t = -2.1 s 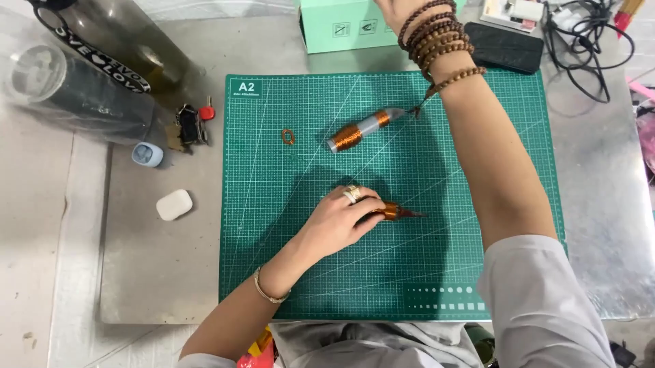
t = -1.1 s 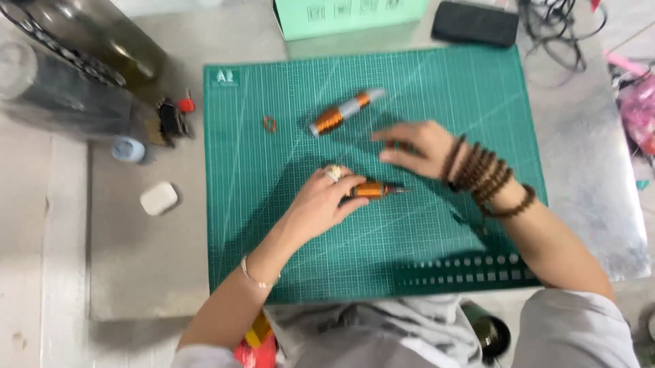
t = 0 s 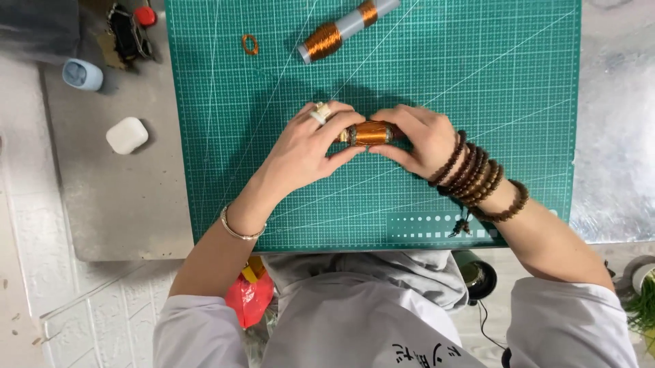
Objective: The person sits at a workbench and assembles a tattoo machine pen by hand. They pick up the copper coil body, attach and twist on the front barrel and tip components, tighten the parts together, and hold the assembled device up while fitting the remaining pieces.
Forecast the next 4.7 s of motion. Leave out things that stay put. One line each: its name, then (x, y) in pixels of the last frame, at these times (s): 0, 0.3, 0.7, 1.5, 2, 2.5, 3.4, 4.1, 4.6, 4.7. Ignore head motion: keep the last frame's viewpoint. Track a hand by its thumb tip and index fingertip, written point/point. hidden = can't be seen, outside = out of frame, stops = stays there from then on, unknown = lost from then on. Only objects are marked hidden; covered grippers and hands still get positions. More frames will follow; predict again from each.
copper-wound motor armature with metal shaft: (370, 134) (381, 139) (389, 142) (383, 138) (370, 128) stops
left hand: (359, 149)/(363, 121) (359, 148)/(367, 128) (364, 155)/(362, 132) (367, 153)/(369, 146) (362, 140)/(367, 122) (362, 135)/(362, 121) (361, 134)/(363, 123) (361, 136)/(362, 118) stops
right hand: (369, 148)/(370, 119) (382, 156)/(376, 127) (388, 156)/(387, 125) (385, 146)/(378, 125) (374, 137)/(370, 115) (374, 131)/(370, 118) (372, 53)/(374, 34) unknown

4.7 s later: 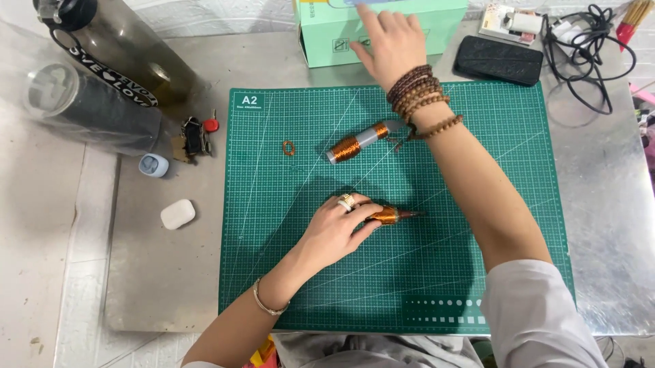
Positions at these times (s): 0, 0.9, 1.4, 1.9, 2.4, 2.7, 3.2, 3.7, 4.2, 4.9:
left hand: (379, 222)/(380, 208) (377, 222)/(380, 207) (378, 222)/(381, 209) (384, 219)/(386, 216) (390, 218)/(387, 218) (392, 220)/(392, 214) (386, 221)/(387, 219) (382, 221)/(384, 221) (376, 215)/(379, 214) (384, 224)/(381, 223)
right hand: (352, 38)/(360, 5) (374, 49)/(344, 7) (356, 73)/(355, 39) (394, 191)/(398, 169) (395, 225)/(395, 202) (393, 232)/(396, 211) stops

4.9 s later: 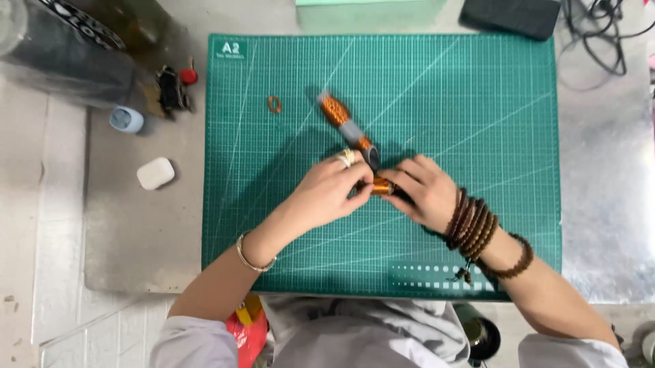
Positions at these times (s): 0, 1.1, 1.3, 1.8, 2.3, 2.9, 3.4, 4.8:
left hand: (370, 189)/(366, 188) (369, 192)/(362, 189) (371, 189)/(364, 189) (372, 192)/(366, 197) (372, 199)/(369, 202) (372, 198)/(367, 199) (361, 191)/(363, 189) (369, 191)/(366, 191)
right hand: (379, 195)/(380, 179) (377, 204)/(378, 181) (379, 204)/(380, 182) (379, 210)/(378, 186) (383, 209)/(379, 186) (382, 208)/(380, 184) (381, 202)/(382, 179) (379, 202)/(380, 178)

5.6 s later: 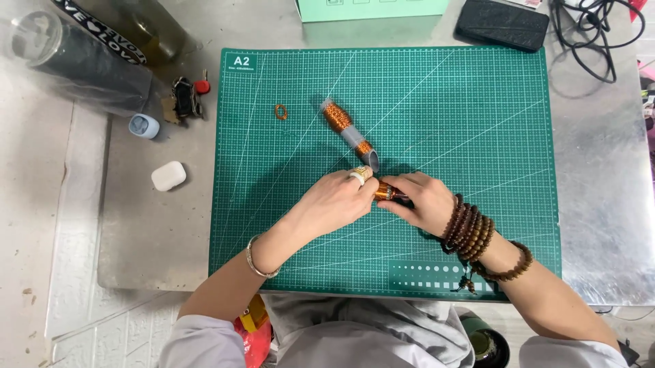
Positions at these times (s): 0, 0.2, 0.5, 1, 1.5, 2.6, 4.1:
right hand: (381, 203)/(380, 181) (381, 203)/(380, 181) (381, 203)/(381, 182) (385, 195)/(389, 176) (383, 193)/(389, 174) (394, 188)/(394, 184) (387, 194)/(389, 192)

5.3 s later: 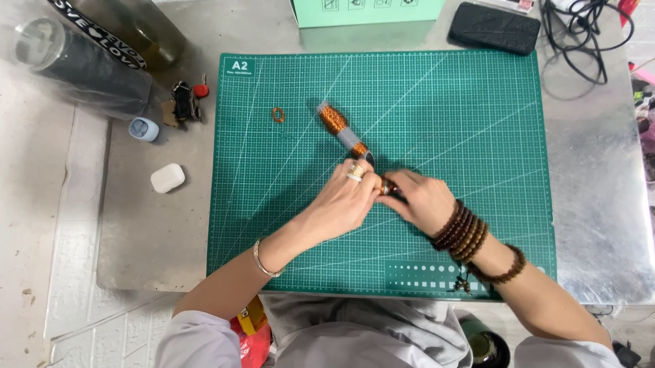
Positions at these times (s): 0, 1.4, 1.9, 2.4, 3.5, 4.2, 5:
copper-wound motor armature with metal shaft: (381, 186) (399, 133) (397, 144) (397, 139) (394, 146) (363, 181) (364, 182)
left hand: (374, 191)/(369, 199) (369, 157)/(370, 114) (369, 172)/(371, 127) (367, 163)/(370, 131) (374, 171)/(386, 124) (352, 192)/(360, 170) (355, 196)/(363, 173)
right hand: (378, 197)/(386, 179) (399, 164)/(392, 124) (397, 168)/(393, 147) (385, 163)/(384, 150) (389, 166)/(387, 155) outside (359, 17)/outside

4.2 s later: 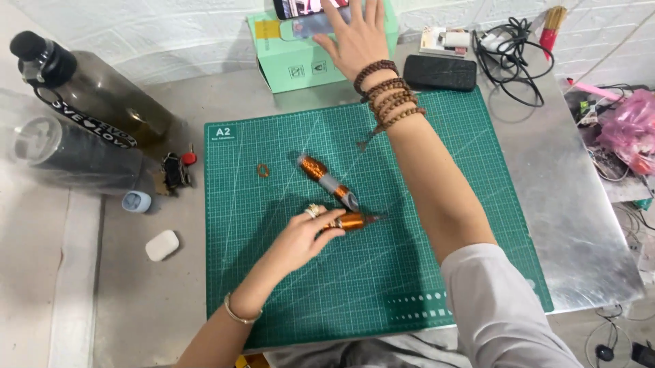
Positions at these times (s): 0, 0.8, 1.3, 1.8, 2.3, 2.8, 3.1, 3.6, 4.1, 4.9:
left hand: (341, 234)/(345, 211) (343, 237)/(348, 214) (345, 238)/(348, 215) (339, 233)/(339, 215) (336, 220)/(333, 207) (344, 227)/(345, 206) (347, 226)/(348, 204) (348, 223)/(349, 205) (353, 220)/(349, 205) (343, 223)/(347, 208)
right hand: (314, 32)/outside (324, 80)/(334, 44) (333, 104)/(342, 71) (358, 119)/(358, 96) (371, 209)/(369, 201) (370, 215)/(372, 210) (365, 217)/(366, 212) stops

